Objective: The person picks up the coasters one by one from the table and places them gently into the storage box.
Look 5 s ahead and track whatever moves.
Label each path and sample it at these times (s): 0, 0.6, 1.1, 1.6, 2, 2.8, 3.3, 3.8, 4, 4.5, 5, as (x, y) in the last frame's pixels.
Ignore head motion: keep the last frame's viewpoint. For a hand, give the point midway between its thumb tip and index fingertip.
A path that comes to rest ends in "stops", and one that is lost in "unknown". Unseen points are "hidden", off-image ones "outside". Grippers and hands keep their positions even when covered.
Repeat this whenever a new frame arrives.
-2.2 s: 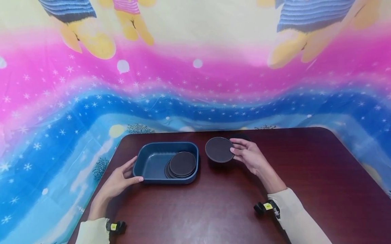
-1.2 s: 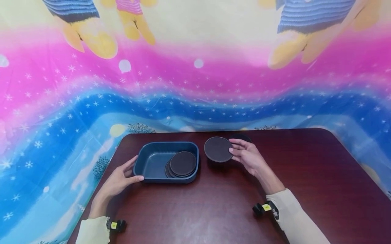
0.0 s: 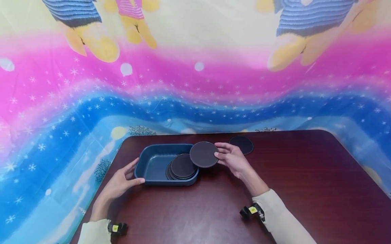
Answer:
dark round coaster: (204, 155) (196, 157) (190, 158) (186, 159) (183, 159) (179, 161) (179, 162) (180, 165) (178, 169) stops
right hand: (217, 149) (208, 151) (203, 151) (198, 152) (194, 151) (188, 153) (188, 154) (187, 156) (187, 154) (201, 149) (221, 144)

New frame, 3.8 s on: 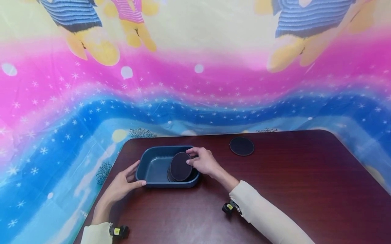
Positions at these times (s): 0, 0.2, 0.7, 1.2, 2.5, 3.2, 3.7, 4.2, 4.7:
right hand: (187, 157) (188, 155) (202, 151) (222, 145) (243, 142) (245, 142) (253, 142) (257, 145) (259, 145)

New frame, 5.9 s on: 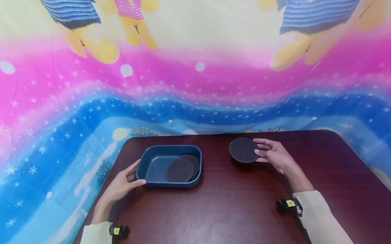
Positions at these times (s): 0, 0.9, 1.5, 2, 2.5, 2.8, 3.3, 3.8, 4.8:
dark round coaster: (244, 150) (238, 151) (232, 154) (229, 156) (223, 156) (219, 157) (214, 158) (204, 158) (193, 162)
right hand: (257, 145) (251, 146) (245, 149) (242, 151) (235, 151) (231, 151) (227, 152) (216, 152) (203, 154)

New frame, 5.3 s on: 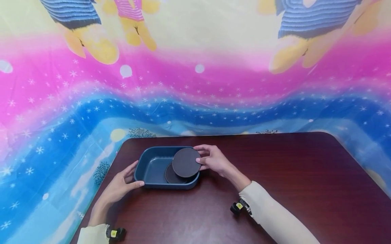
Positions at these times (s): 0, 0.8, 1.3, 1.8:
right hand: (196, 155) (191, 155) (188, 156) (188, 154)

